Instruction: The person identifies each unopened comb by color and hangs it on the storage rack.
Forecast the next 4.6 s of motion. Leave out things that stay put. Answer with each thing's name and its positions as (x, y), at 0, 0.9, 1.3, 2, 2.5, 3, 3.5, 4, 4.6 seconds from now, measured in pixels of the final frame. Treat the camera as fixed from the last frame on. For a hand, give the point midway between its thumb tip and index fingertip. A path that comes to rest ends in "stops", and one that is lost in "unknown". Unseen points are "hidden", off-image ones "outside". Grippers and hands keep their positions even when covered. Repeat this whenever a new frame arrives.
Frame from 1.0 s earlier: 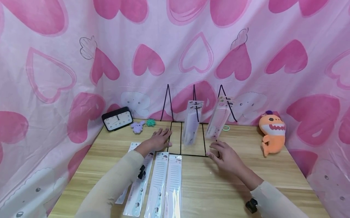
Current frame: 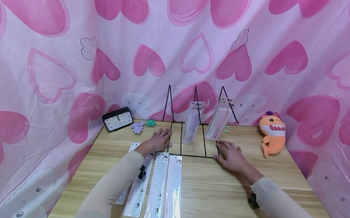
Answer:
packaged light blue comb: (125, 185) (125, 185) (125, 185) (125, 185) (125, 185) (125, 185) (121, 176) (122, 169) (129, 151)
left hand: (172, 138) (171, 138) (161, 141) (140, 145) (129, 149) (128, 151) (128, 147) (130, 140) (138, 129)

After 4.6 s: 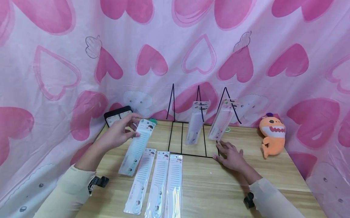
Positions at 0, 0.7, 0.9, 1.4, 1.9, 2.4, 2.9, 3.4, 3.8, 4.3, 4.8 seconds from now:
packaged light blue comb: (137, 148) (160, 140) (161, 141) (163, 141) (168, 131) (171, 121) (172, 118) (172, 116) stops
left hand: (140, 127) (156, 123) (159, 124) (161, 122) (163, 114) (164, 105) (165, 102) (165, 102) (157, 104) (149, 128) (145, 148)

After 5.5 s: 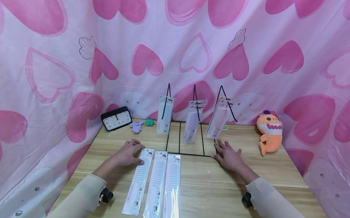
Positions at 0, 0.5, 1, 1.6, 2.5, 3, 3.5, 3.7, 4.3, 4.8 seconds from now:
packaged light blue comb: (138, 181) (138, 181) (138, 181) (137, 178) (147, 156) (158, 151) (161, 148) (162, 145) (164, 132) (165, 126)
left hand: (145, 156) (144, 156) (144, 155) (145, 151) (147, 131) (155, 126) (158, 123) (158, 121) (161, 113) (161, 109)

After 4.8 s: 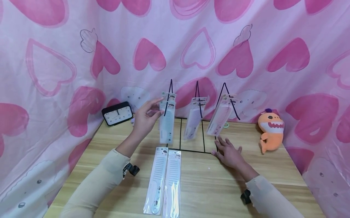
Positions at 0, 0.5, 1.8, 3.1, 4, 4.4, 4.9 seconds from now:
packaged light blue comb: (156, 180) (156, 180) (156, 180) (157, 181) (158, 172) (160, 163) (161, 153)
left hand: (163, 105) (164, 104) (154, 141) (158, 154) (160, 140) (161, 134) (158, 126)

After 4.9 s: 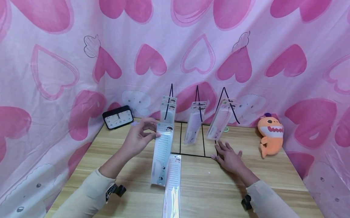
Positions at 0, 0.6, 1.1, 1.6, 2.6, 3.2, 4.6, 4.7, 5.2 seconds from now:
packaged light blue comb: (162, 154) (164, 148) (167, 141) (169, 133) (170, 128) (171, 124) (169, 122) stops
left hand: (158, 129) (158, 123) (160, 118) (162, 113) (163, 106) (161, 106) (165, 159) (167, 160) (171, 163)

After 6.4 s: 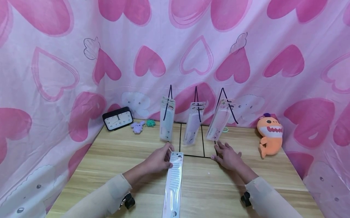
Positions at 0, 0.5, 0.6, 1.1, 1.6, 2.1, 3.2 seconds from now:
packaged light blue comb: (173, 186) (176, 173) (176, 169) (169, 151) (164, 147) (165, 143) (167, 128)
left hand: (173, 159) (173, 147) (173, 144) (163, 130) (158, 125) (160, 122) (161, 111)

